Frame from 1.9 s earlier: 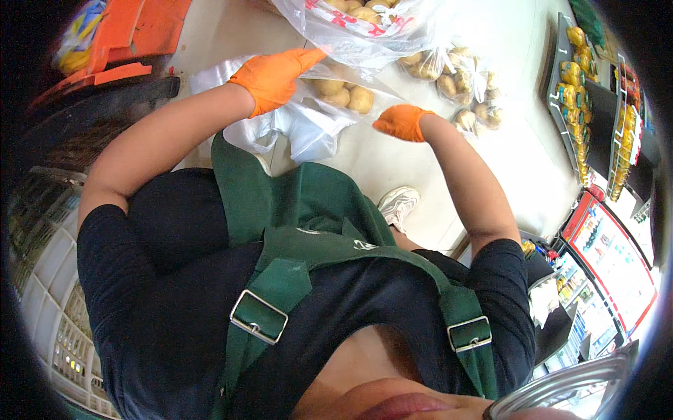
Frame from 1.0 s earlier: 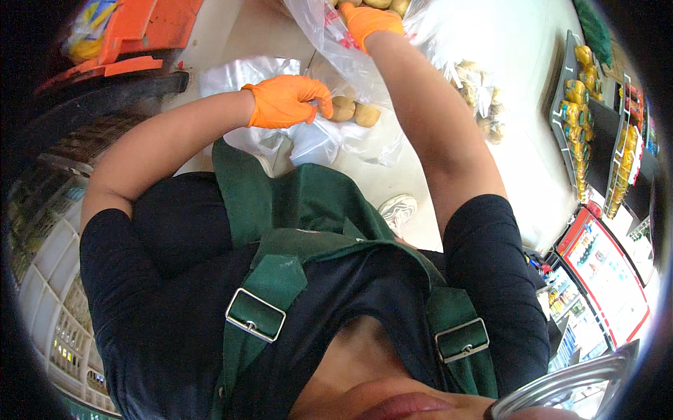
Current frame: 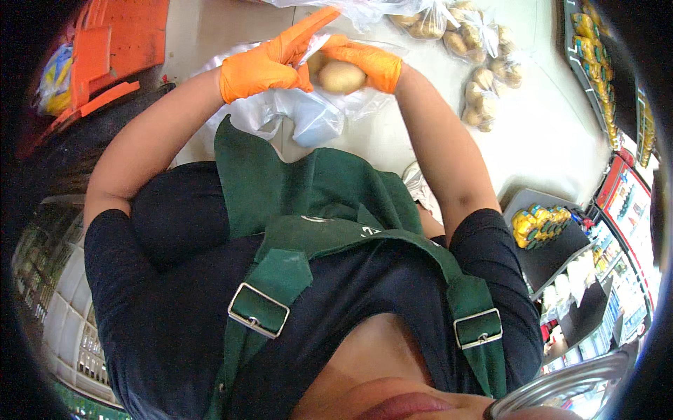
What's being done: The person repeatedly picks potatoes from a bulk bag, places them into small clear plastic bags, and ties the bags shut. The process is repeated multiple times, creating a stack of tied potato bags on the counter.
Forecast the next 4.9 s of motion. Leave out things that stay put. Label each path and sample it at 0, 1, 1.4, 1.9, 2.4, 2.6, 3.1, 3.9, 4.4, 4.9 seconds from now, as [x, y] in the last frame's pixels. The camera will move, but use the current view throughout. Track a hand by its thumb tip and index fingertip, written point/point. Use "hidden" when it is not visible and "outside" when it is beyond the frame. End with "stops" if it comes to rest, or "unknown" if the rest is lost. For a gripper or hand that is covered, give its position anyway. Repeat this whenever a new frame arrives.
small clear plastic bag: [336, 71] [352, 31] [348, 53] [361, 50] [361, 54] [403, 58] [443, 80] stops
small clear plastic bag: hidden hidden hidden hidden hidden hidden [302, 99] [366, 86] [345, 80] [331, 78]
left hand: [298, 82]/[338, 21] [324, 72]/[346, 64] [297, 79]/[302, 74] [331, 73]/[348, 64] [310, 104]/[334, 92] [284, 97]/[318, 74] [271, 96]/[272, 92] [299, 113]/[326, 73] [329, 80]/[324, 76] [305, 35]/[292, 43]
right hand: [332, 56]/[324, 58] [329, 83]/[330, 64] [399, 42]/[386, 35] [348, 73]/[341, 71] [425, 43]/[402, 39] [492, 74]/[480, 75] [308, 93]/[310, 107] [397, 95]/[382, 79] [385, 85]/[378, 94] [371, 95]/[388, 90]

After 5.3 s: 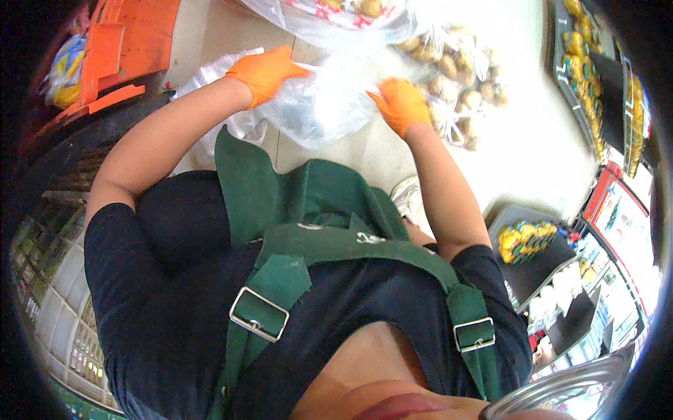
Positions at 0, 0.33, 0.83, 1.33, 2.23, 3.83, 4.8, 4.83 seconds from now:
small clear plastic bag: [328, 100] [335, 110] [337, 122] [334, 123] [327, 81] [339, 80] [317, 73] [318, 74]
handful of potatoes: hidden hidden hidden outside [329, 79] [333, 78] [309, 72] [311, 72]
left hand: [278, 80]/[301, 75] [264, 101]/[287, 88] [270, 114]/[285, 106] [276, 105]/[281, 100] [294, 89]/[321, 54] [286, 93]/[304, 70] [277, 83]/[298, 59] [279, 82]/[297, 62]
right hand: [367, 95]/[382, 98] [380, 57]/[377, 60] outside [347, 11]/outside [344, 70]/[339, 71] [347, 5]/outside [356, 96]/[368, 87] [361, 102]/[371, 94]

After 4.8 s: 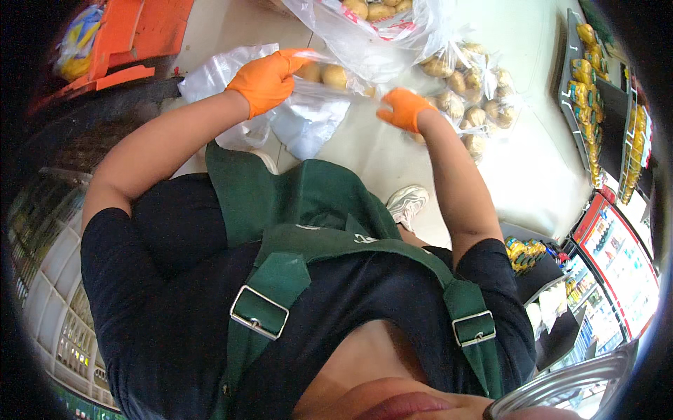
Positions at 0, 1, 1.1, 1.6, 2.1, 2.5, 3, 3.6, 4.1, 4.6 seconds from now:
small clear plastic bag: [331, 77] [355, 83] [354, 82] [350, 77] [338, 84] [343, 89] [338, 112] [349, 99] [363, 105] [388, 104]
handful of potatoes: [324, 73] [349, 78] [349, 78] [349, 78] [342, 85] hidden hidden hidden hidden hidden
handful of potatoes: hidden hidden hidden [377, 7] [333, 83] hidden hidden hidden hidden hidden
left hand: [292, 81]/[312, 62] [318, 100]/[334, 86] [318, 103]/[336, 91] [310, 70]/[330, 56] [304, 79]/[323, 33] [312, 71]/[345, 53] [336, 106]/[361, 99] [313, 102]/[317, 103] [331, 105]/[330, 94] [318, 106]/[337, 86]
right hand: [370, 109]/[379, 102] outside outside [377, 6]/outside [361, 106]/[365, 87] [378, 102]/[375, 83] [344, 118]/[338, 100] [393, 80]/[385, 71] [407, 96]/[397, 93] [463, 108]/[438, 115]

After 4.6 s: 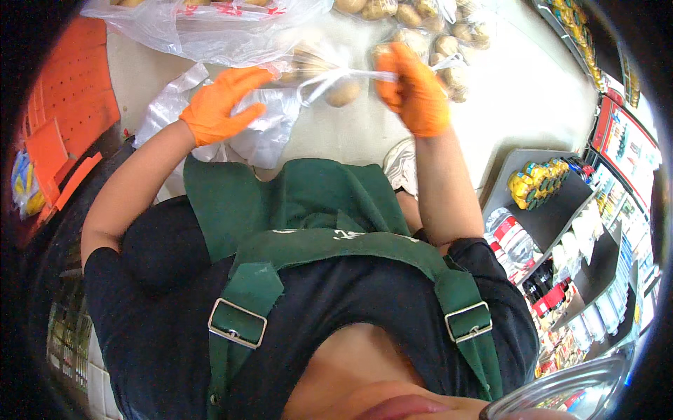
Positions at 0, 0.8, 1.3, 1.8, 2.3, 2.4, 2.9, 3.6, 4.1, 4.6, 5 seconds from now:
small clear plastic bag: [328, 73] [444, 27] stops
small clear plastic bag: hidden [256, 114] [284, 104] [313, 103] [269, 91] [266, 87] [273, 96] [275, 105] [281, 121] [286, 103] [283, 108]
large bulk bag of potatoes: [210, 21] [210, 21] [210, 21] [210, 21] [210, 21] [210, 21] [210, 21] outside outside [153, 49] [153, 49]
left hand: [258, 107]/[270, 77] [216, 118]/[220, 106] [225, 127]/[237, 99] [258, 157]/[277, 99] [282, 117]/[276, 99] [280, 116]/[277, 92] [269, 114]/[285, 92] [214, 135]/[244, 106] [214, 142]/[237, 118] [226, 139]/[242, 114] [229, 144]/[243, 120]
right hand: [416, 45]/[389, 64] [282, 128]/[283, 132] [333, 89]/[330, 93] [381, 96]/[344, 73] [296, 101]/[301, 106] [276, 103]/[280, 105] [286, 109]/[291, 72] [207, 33]/[213, 15] [337, 49]/[311, 35] [178, 50]/[170, 61] [127, 12]/[99, 17]

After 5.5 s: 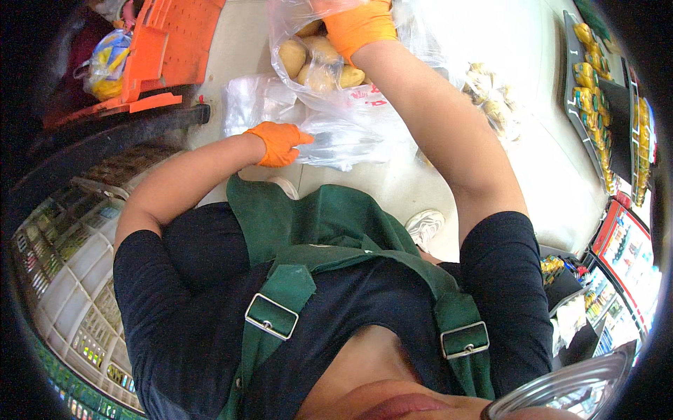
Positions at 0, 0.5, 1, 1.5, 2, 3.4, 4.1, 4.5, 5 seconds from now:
small clear plastic bag: [345, 143] [353, 139] [343, 149] [357, 155] [358, 154] [335, 149] [326, 154] [331, 152] [311, 158]
large bulk bag of potatoes: [336, 52] [347, 83] stops
handful of potatoes: hidden [372, 29] [336, 133] [354, 159] [354, 159] [354, 159] hidden hidden hidden
large oblong potato: hidden hidden [365, 54] [364, 52] [377, 69] [317, 155] hidden hidden hidden
yellow potato: hidden hidden hidden hidden hidden [345, 70] [325, 150] hidden hidden
left hand: [294, 153]/[310, 140] [296, 137]/[312, 126] [308, 147]/[333, 117] [303, 146]/[326, 122] [303, 145]/[320, 124] [299, 141]/[327, 120] [293, 137]/[325, 113] [296, 138]/[316, 130] [293, 95]/[285, 79]
right hand: [332, 11]/outside [379, 49]/[381, 20] [337, 146]/[326, 130] [370, 73]/[361, 37] [381, 90]/[377, 65] [335, 87]/[345, 71] [331, 130]/[318, 129] [328, 109]/[329, 104] [304, 115]/[314, 96]

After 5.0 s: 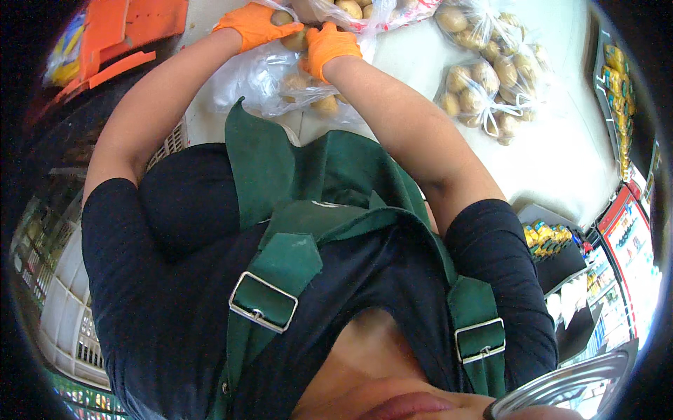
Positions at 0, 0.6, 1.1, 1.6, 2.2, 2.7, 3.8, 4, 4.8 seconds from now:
small clear plastic bag: [310, 97] [310, 97] [310, 97] [314, 110] [332, 105] [328, 90] [431, 91] [432, 91] [412, 64]
handful of potatoes: [291, 31] [311, 39] [356, 53] [319, 63] [361, 49] [343, 73] hidden hidden hidden
left hand: [289, 31]/[280, 16] [317, 58]/[310, 29] [330, 78]/[331, 49] [307, 97]/[298, 93] [313, 64]/[319, 75] [318, 51]/[318, 57] [419, 90]/[435, 56] [426, 87]/[451, 69] [418, 118]/[427, 113]
right hand: [304, 53]/[315, 33] [299, 65]/[315, 38] [376, 32]/[350, 33] [311, 78]/[327, 53] [365, 30]/[342, 34] [345, 67]/[346, 60] [463, 107]/[441, 60] [465, 99]/[422, 42] [428, 24]/[427, 31]

